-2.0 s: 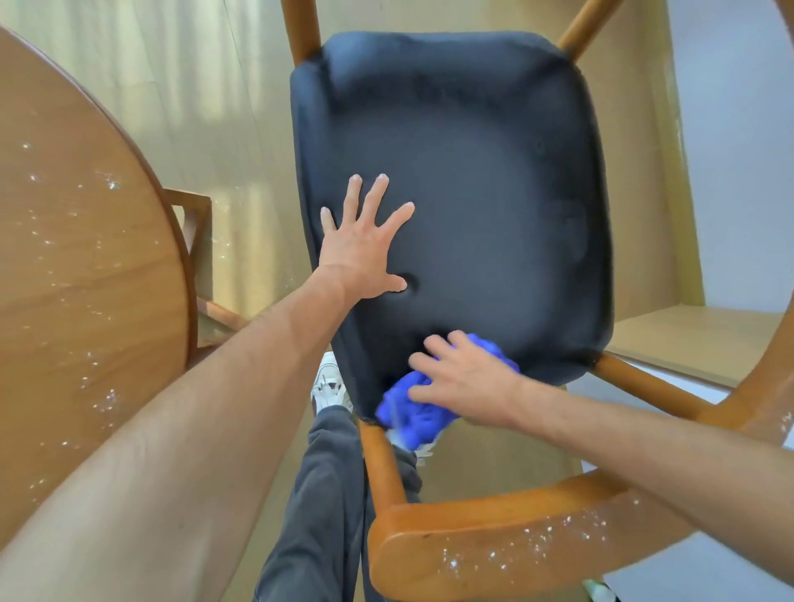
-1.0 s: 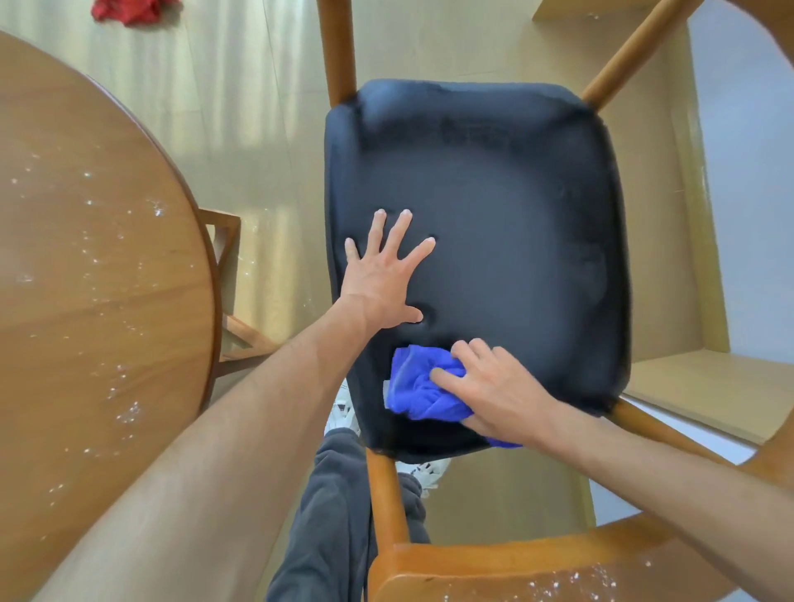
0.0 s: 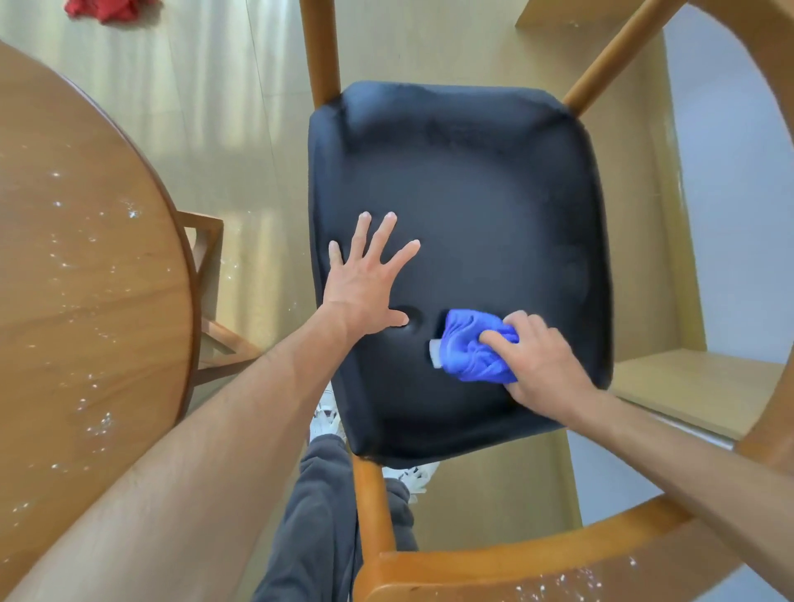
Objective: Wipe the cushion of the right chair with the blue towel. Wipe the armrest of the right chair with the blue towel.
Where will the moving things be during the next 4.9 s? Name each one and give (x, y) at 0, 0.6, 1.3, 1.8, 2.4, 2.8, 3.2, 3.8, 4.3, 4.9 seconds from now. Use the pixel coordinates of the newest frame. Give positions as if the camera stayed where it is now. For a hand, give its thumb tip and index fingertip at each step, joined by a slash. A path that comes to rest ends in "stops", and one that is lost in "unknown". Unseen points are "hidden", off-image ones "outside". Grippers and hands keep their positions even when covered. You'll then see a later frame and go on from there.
blue towel: (484, 348) (575, 193) (447, 123) (595, 161) (473, 297) (394, 310) (363, 203) (436, 401) (507, 293) outside
left hand: (404, 316)/(413, 237) (406, 316)/(413, 237) (407, 313)/(414, 236) (411, 313)/(418, 235) (363, 282)/(369, 245) (323, 272)/(328, 259) (296, 260)/(301, 232) (331, 246)/(336, 224) (484, 265)/(490, 271) outside/(746, 39)
right hand: (516, 377)/(494, 346) (589, 225)/(586, 190) (453, 144)/(465, 111) (609, 170)/(603, 159) (508, 313)/(480, 284) (434, 341)/(409, 313) (394, 209)/(367, 187) (486, 407)/(448, 393) (502, 304)/(508, 263) outside

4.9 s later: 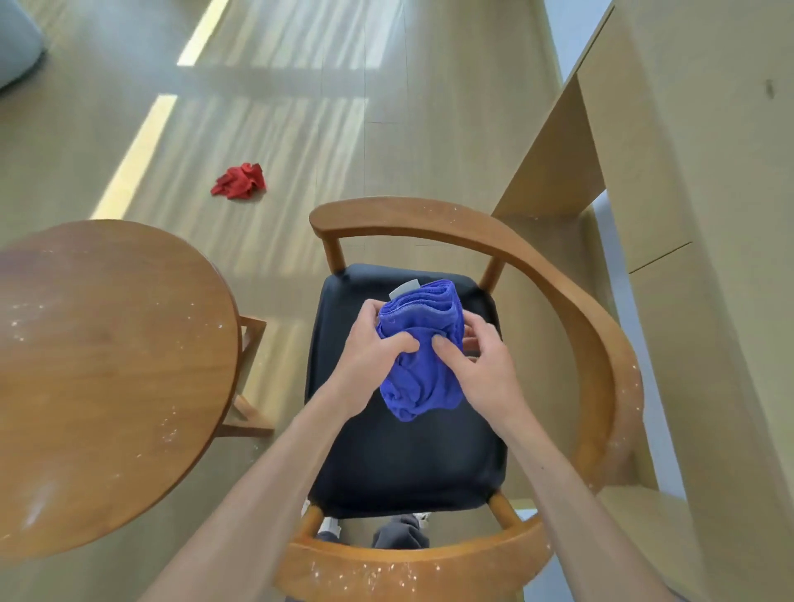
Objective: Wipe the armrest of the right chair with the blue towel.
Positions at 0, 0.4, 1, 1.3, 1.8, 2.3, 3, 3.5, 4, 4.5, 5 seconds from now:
blue towel: (421, 348) (394, 373) (357, 413) (309, 405) (305, 348) (287, 353) (281, 455) (331, 393) (362, 386) (349, 414) (360, 376)
left hand: (416, 342)/(405, 319) (357, 358)/(394, 321) (330, 340)/(303, 291) (341, 445)/(287, 283) (174, 360)/(206, 291) (142, 353)/(181, 273) (306, 359)/(306, 357) (193, 309)/(162, 299) (250, 306)/(227, 305) (243, 257)/(233, 243) (286, 363)/(309, 262)
right hand: (433, 333)/(441, 314) (432, 351)/(427, 323) (421, 363)/(377, 346) (367, 328)/(311, 347) (470, 260)/(431, 301) (465, 279)/(418, 243) (364, 435)/(349, 373) (437, 386)/(431, 341) (483, 362)/(468, 361) (487, 341)/(514, 314) (462, 396)/(454, 309)

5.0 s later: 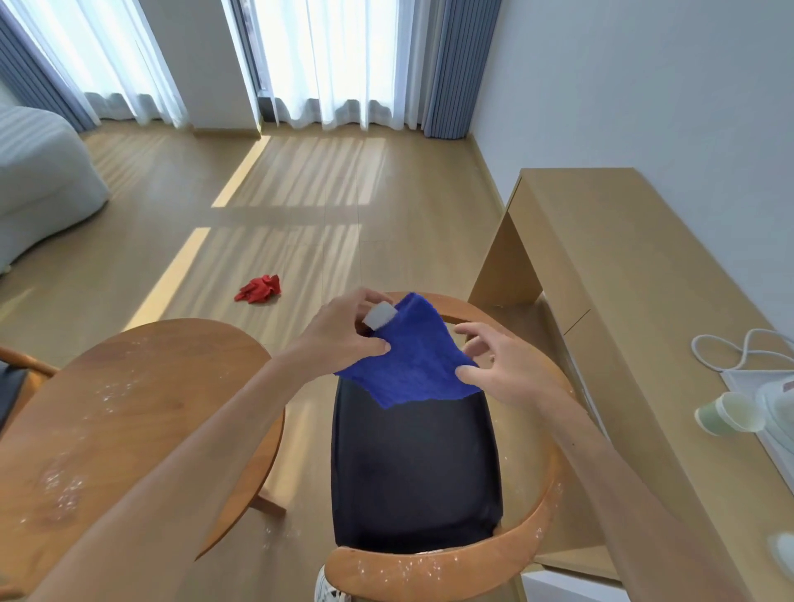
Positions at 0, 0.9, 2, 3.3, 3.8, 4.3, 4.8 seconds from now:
blue towel: (413, 356) (411, 381) (420, 381) (446, 390) (446, 430) (435, 439) (436, 438)
left hand: (386, 348)/(394, 308) (385, 351)/(406, 353) (392, 363)/(401, 325) (413, 385)/(418, 361) (428, 405)/(422, 397) (382, 422)/(375, 403) (387, 419)/(381, 403)
right hand: (457, 365)/(449, 328) (441, 380)/(429, 363) (433, 369)/(446, 357) (478, 378)/(473, 364) (470, 439)/(472, 439) (426, 462)/(432, 426) (426, 444)/(432, 422)

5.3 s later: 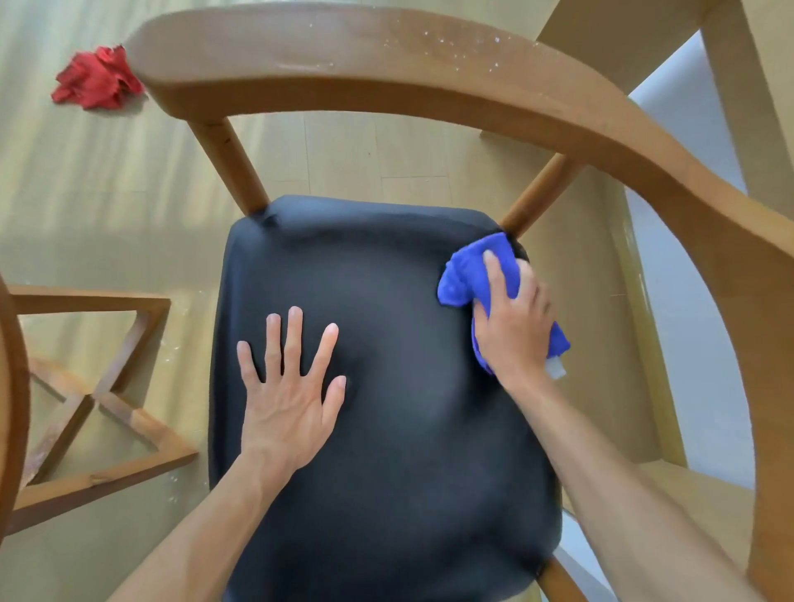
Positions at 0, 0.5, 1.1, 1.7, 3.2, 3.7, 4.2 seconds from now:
blue towel: (494, 298) (421, 433) (434, 389) (518, 270) (452, 222) (448, 304) (432, 471)
right hand: (487, 294)/(494, 255) (414, 456)/(380, 417) (408, 422)/(420, 358) (520, 271)/(528, 232) (446, 219)/(457, 184) (462, 307)/(437, 267) (455, 464)/(408, 446)

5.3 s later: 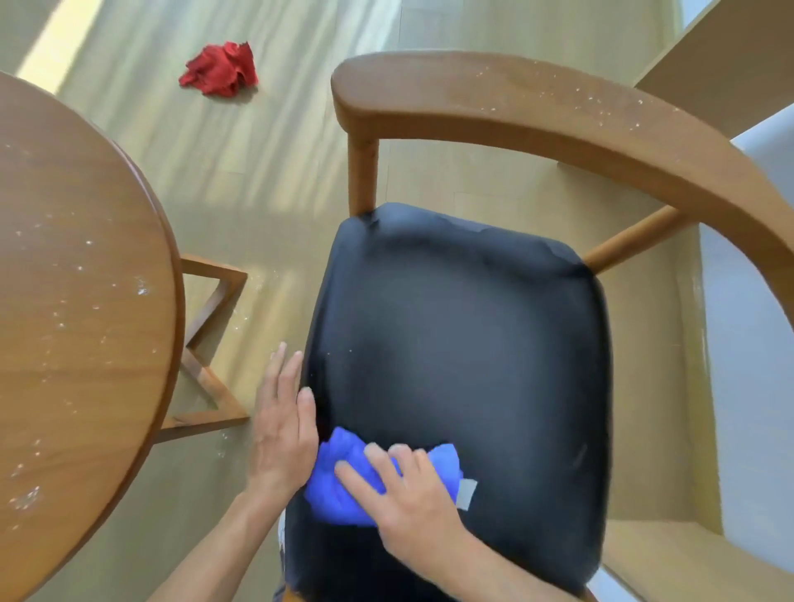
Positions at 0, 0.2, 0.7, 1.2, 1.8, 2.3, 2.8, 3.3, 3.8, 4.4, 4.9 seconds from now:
blue towel: (375, 479) (376, 411) (343, 522) (336, 464) (399, 383) (418, 413) (404, 375) (414, 288) (383, 525) (345, 568) (382, 412)
left hand: (303, 389)/(301, 349) (280, 391)/(276, 353) (259, 388)/(256, 348) (261, 393)/(257, 352) (275, 372)/(267, 334) (392, 405)/(429, 362) (415, 409)/(418, 352) (409, 313)/(417, 263) (367, 564)/(402, 519) outside/(365, 560) (381, 419)/(391, 366)
right hand: (392, 481)/(358, 456) (399, 399)/(359, 387) (358, 506)/(325, 506) (318, 480)/(293, 470) (372, 408)/(391, 344) (531, 389)/(546, 355) (528, 387)/(547, 351) (529, 386)/(549, 349) (529, 387)/(548, 350) (527, 386)/(545, 350) (534, 404)/(542, 364)

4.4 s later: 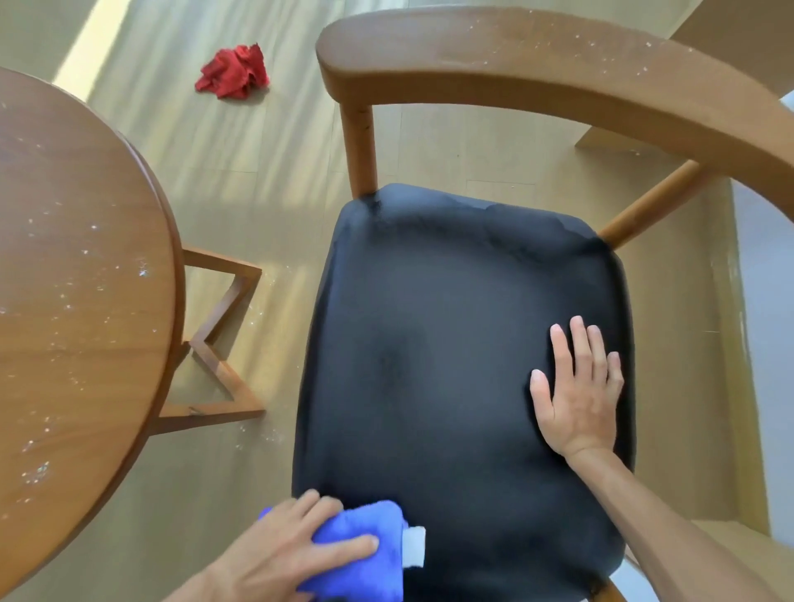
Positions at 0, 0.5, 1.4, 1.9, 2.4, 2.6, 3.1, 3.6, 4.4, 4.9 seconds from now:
blue towel: (350, 552) (385, 393) outside outside outside outside outside outside outside outside
left hand: (323, 586)/(370, 544) (384, 400)/(394, 346) outside outside outside outside outside outside outside outside
right hand: (540, 368)/(560, 332) (546, 385)/(555, 343) outside outside outside outside outside outside outside outside

